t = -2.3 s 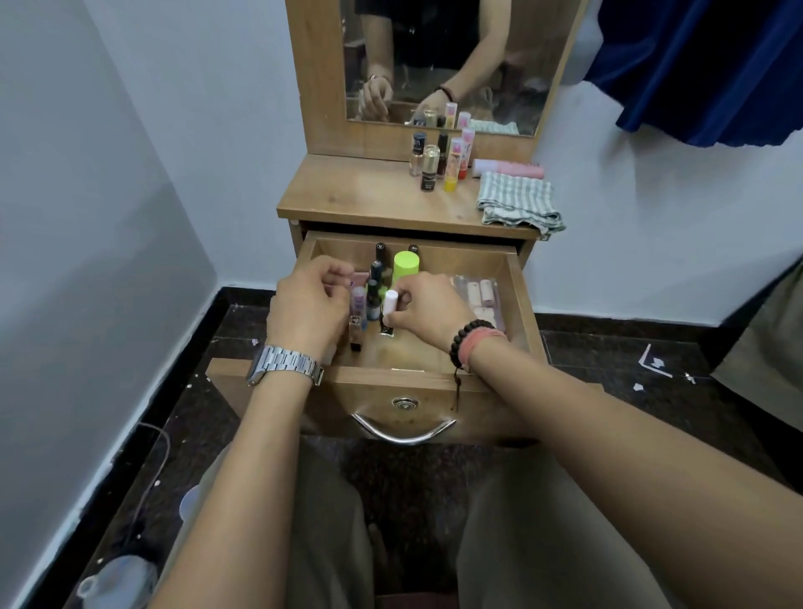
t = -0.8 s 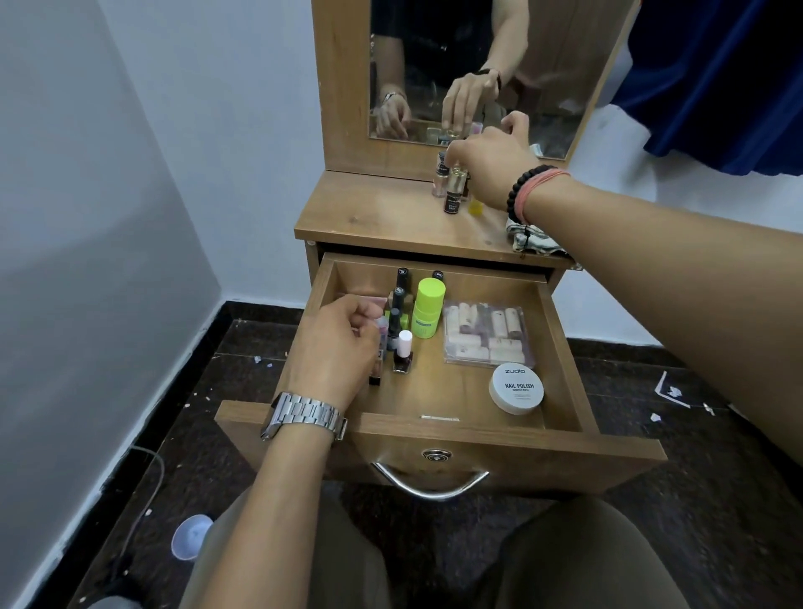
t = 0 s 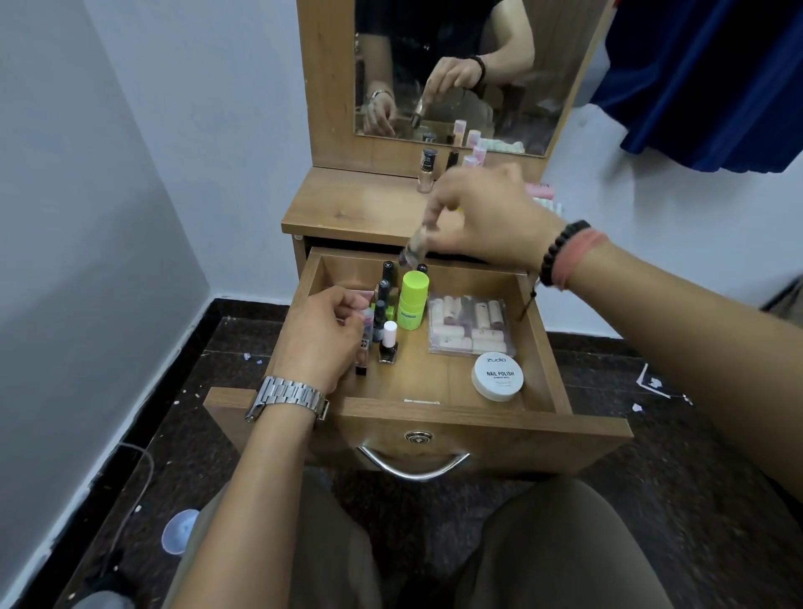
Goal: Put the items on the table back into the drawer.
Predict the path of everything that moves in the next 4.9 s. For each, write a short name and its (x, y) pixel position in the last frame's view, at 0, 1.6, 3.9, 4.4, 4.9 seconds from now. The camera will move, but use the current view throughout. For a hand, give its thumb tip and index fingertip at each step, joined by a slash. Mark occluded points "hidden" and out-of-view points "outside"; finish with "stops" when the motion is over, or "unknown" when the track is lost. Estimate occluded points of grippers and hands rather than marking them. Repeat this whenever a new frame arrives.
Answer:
dark nail polish with gold cap: (414, 249) (412, 327) stops
pink bottle with pale cap: (540, 191) (540, 191) (609, 170) (456, 345) (454, 379)
left hand: (355, 309)/(369, 306) (370, 318)/(380, 315) (595, 166)/(576, 148) (417, 339)/(439, 323) (428, 374)/(447, 352)
right hand: (415, 232)/(431, 228) (519, 363)/(510, 339) (534, 394)/(513, 384) (547, 384)/(528, 371) (543, 373)/(528, 350)

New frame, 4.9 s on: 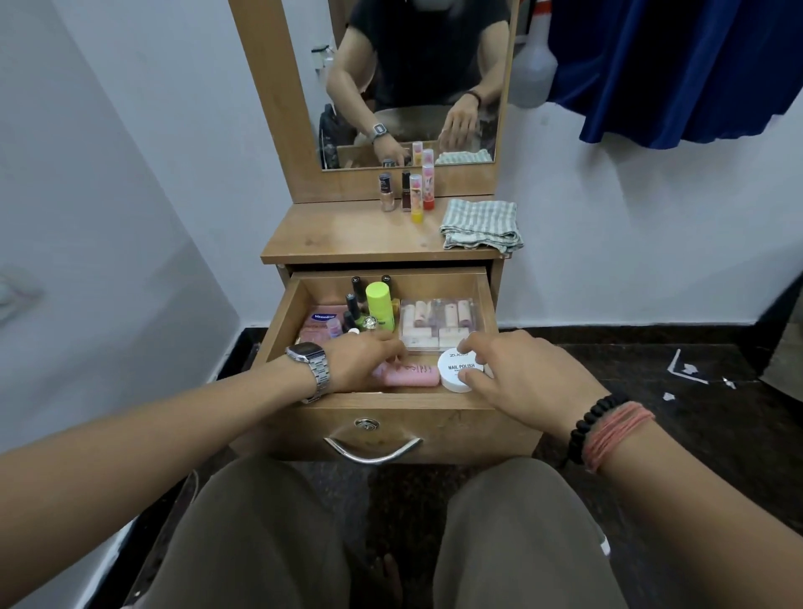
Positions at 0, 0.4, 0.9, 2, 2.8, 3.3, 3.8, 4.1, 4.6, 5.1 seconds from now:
lip balm tube with yellow base: (417, 198) (417, 198) (417, 198) (414, 205) (338, 366) (340, 366) stops
beige nail polish with black cap: (386, 193) (386, 193) (386, 193) (386, 193) (386, 193) (386, 193) (386, 193) (386, 193) (387, 194) (377, 214)
left hand: (389, 373)/(409, 352) (407, 376)/(418, 358) (407, 362)/(414, 350) (404, 183)/(419, 187) (338, 359)/(351, 343) (342, 370)/(358, 346) (385, 220)/(389, 199) (384, 194)/(385, 146) (388, 196)/(386, 177) (376, 209)/(379, 195)
right hand: (461, 359)/(457, 341) (454, 354)/(444, 329) (448, 354)/(441, 336) (425, 366)/(428, 361) (430, 364)/(431, 363) (429, 366)/(430, 358) (425, 372)/(422, 361) (418, 373)/(410, 357) (420, 373)/(411, 356) (435, 370)/(432, 356)

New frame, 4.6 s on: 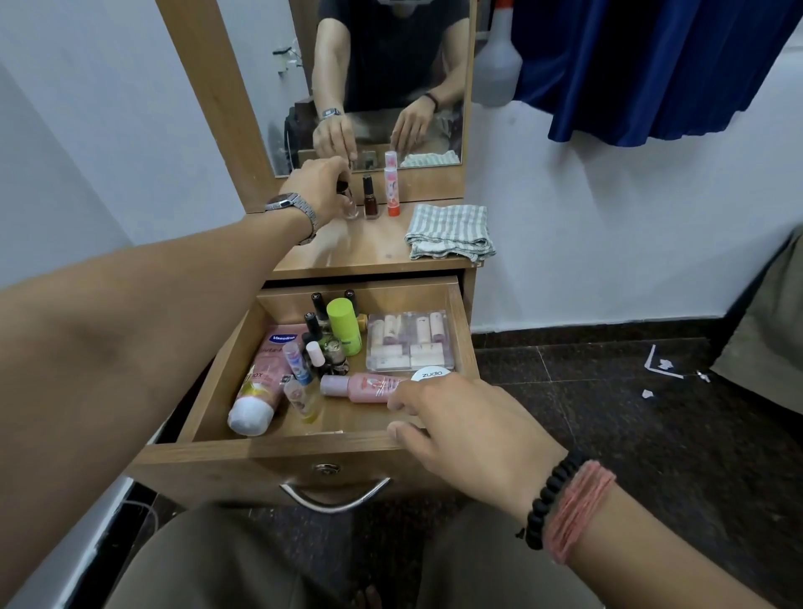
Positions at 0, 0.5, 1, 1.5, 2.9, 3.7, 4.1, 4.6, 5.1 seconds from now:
beige nail polish with black cap: (346, 200) (331, 224) (385, 369) (400, 398) stops
dark red nail polish with black cap: (370, 198) (370, 198) (370, 198) (370, 198) (367, 201) (326, 396) (324, 399) stops
left hand: (348, 202)/(345, 181) (331, 218)/(333, 201) (384, 372)/(395, 350) (397, 402)/(410, 381) (368, 193)/(367, 183) (321, 392)/(340, 365) (317, 397)/(341, 370) (319, 400)/(339, 375) (350, 294)/(358, 285)
right hand: (382, 410)/(374, 388) (401, 402)/(398, 384) (432, 369)/(427, 316) (432, 369)/(422, 324) (404, 393)/(392, 360) (406, 393)/(392, 354) (406, 393)/(392, 357) (406, 395)/(393, 365) (403, 394)/(392, 372)

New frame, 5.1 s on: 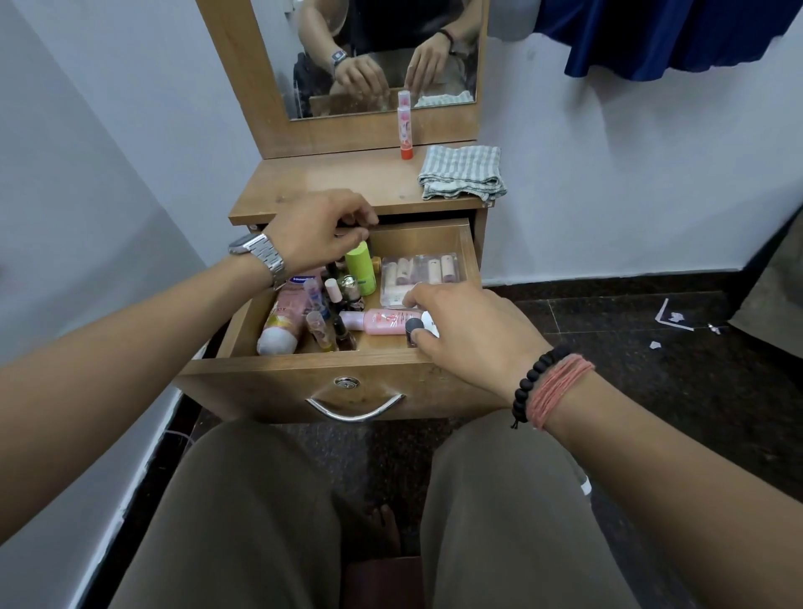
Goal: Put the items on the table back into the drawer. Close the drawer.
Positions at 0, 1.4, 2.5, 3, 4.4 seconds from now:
pink lip balm tube with red base: (405, 133) (379, 280) (376, 331) (376, 331) hidden
wooden drawer with metal handle: (346, 377) (346, 377) (346, 377) (343, 372) (363, 234)
left hand: (364, 231)/(371, 223) (375, 272)/(386, 261) (365, 312)/(367, 286) (314, 358)/(299, 289) (332, 238)/(329, 201)
right hand: (413, 314)/(404, 297) (432, 312)/(427, 293) (432, 332)/(415, 292) (363, 373)/(398, 289) (408, 238)/(398, 194)

